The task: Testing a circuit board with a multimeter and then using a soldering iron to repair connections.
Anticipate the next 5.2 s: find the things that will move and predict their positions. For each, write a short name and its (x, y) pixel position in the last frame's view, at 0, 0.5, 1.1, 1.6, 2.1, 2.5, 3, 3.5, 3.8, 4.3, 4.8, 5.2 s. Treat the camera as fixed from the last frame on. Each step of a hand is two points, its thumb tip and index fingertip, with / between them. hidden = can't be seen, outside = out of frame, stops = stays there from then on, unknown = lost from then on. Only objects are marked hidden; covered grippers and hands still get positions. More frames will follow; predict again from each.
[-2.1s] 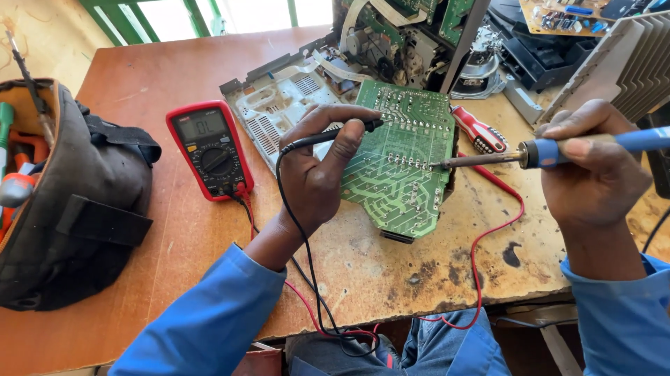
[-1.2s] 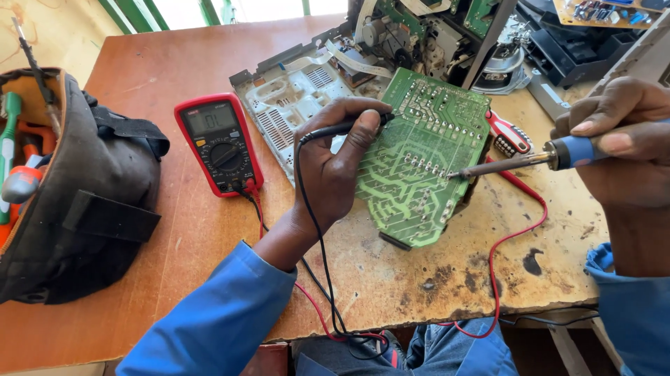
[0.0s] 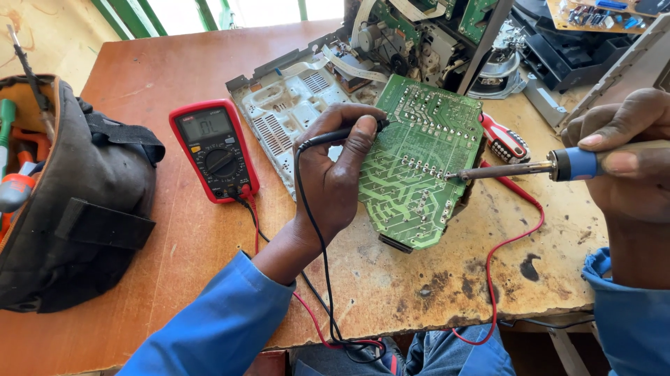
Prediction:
blue-handled soldering iron: (575, 164) (575, 167) (576, 166) (578, 157) (579, 163) (586, 157) (570, 155) (566, 157) (564, 155) (561, 153) (557, 146) (559, 148)
right hand: (606, 159)/(610, 162) (607, 160)/(609, 166) (610, 161)/(592, 149) (615, 153)/(616, 151) (610, 155)/(607, 148) (624, 147)/(607, 137) (605, 148)/(587, 136) (598, 146)/(579, 137) (596, 142)/(576, 135) (595, 143)/(573, 135) (592, 138)/(569, 130) (592, 140)/(569, 130)

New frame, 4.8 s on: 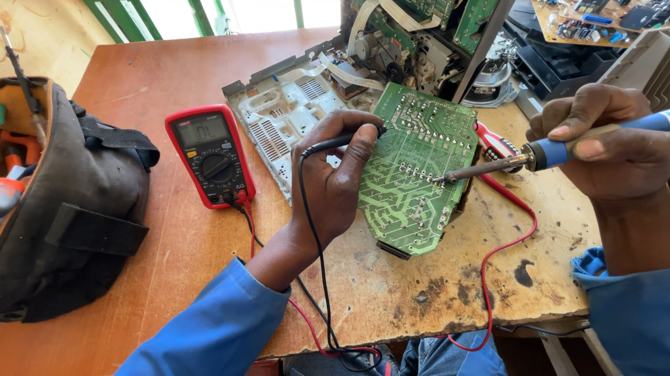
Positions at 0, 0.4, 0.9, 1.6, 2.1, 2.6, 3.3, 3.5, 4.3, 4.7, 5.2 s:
right hand: (581, 146)/(560, 138) (582, 147)/(559, 138) (585, 148)/(560, 139) (588, 133)/(565, 126) (578, 139)/(556, 131) (575, 145)/(549, 135) stops

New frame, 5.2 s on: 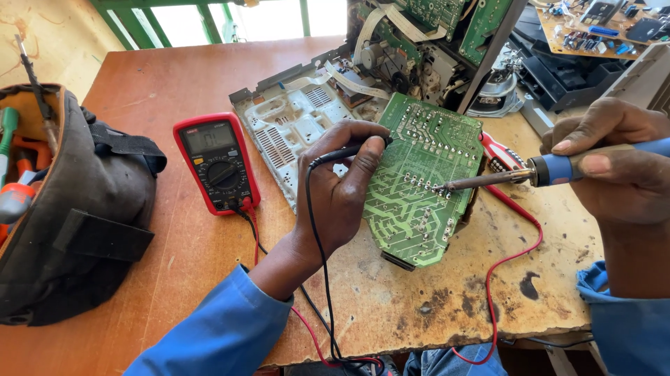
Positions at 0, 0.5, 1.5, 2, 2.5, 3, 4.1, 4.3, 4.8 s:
blue-handled soldering iron: (553, 170) (546, 166) (545, 172) (544, 173) (545, 173) (545, 175) (536, 166) stops
right hand: (584, 161)/(563, 154) (578, 157)/(557, 147) (575, 165)/(556, 157) (576, 168)/(553, 157) (578, 169)/(554, 158) (578, 170)/(556, 158) (576, 160)/(543, 141) (572, 158)/(541, 145) (568, 161)/(545, 151)

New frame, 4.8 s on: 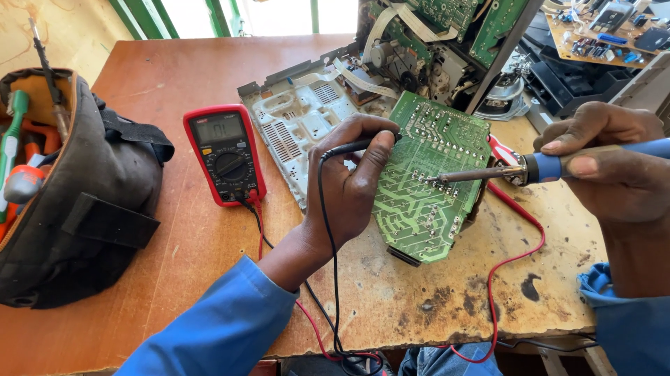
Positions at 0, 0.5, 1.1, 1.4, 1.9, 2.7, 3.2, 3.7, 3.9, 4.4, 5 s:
right hand: (576, 164)/(552, 153) (574, 175)/(554, 162) (577, 174)/(556, 161) (575, 174)/(552, 161) (575, 171)/(551, 159) (582, 157)/(563, 144) (569, 164)/(546, 152) (573, 169)/(565, 175) (573, 171)/(565, 176) (572, 171)/(559, 172) (571, 171)/(552, 159)

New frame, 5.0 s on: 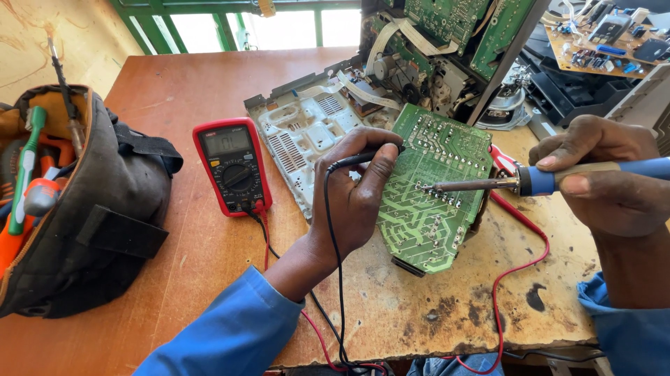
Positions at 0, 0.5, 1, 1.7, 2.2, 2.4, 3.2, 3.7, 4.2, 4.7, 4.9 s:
blue-handled soldering iron: (538, 182) (536, 182) (538, 178) (530, 175) (528, 178) (527, 180) (529, 181) (529, 183) (528, 183) (530, 179) (546, 166)
right hand: (571, 180)/(552, 168) (572, 183)/(560, 183) (573, 177)/(562, 175) (565, 169)/(542, 155) (562, 180)/(539, 165) (564, 180)/(550, 179) (565, 187)/(557, 189) (563, 187)/(551, 181) (566, 185)/(551, 182) (569, 177)/(543, 160) (584, 164)/(561, 147)

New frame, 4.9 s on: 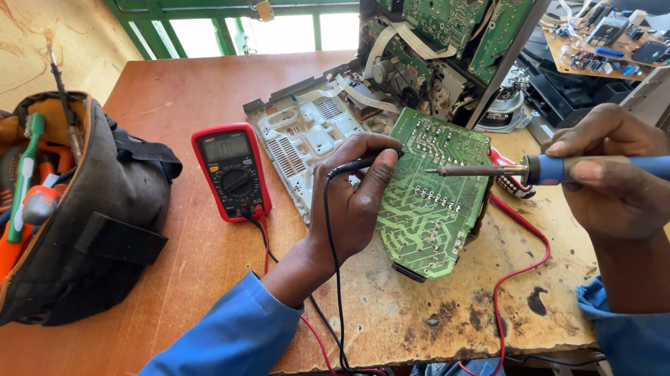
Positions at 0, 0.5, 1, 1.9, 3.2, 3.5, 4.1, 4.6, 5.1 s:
blue-handled soldering iron: (545, 170) (592, 150) (586, 148) (570, 129) (577, 141) outside outside outside outside
black multimeter probe: (364, 163) (350, 160) (355, 160) (371, 171) (391, 181) hidden hidden hidden hidden
left hand: (392, 153)/(401, 152) (381, 143)/(388, 140) (384, 148)/(391, 143) (400, 157)/(406, 145) (422, 167)/(430, 153) (518, 270)/(521, 238) (607, 363)/(619, 349) (585, 342)/(605, 331) (591, 370)/(612, 348)
right hand: (584, 168)/(560, 151) (633, 151)/(609, 134) (612, 149)/(604, 135) (591, 143)/(582, 123) (610, 143)/(598, 141) outside outside outside (663, 214)/(643, 206)

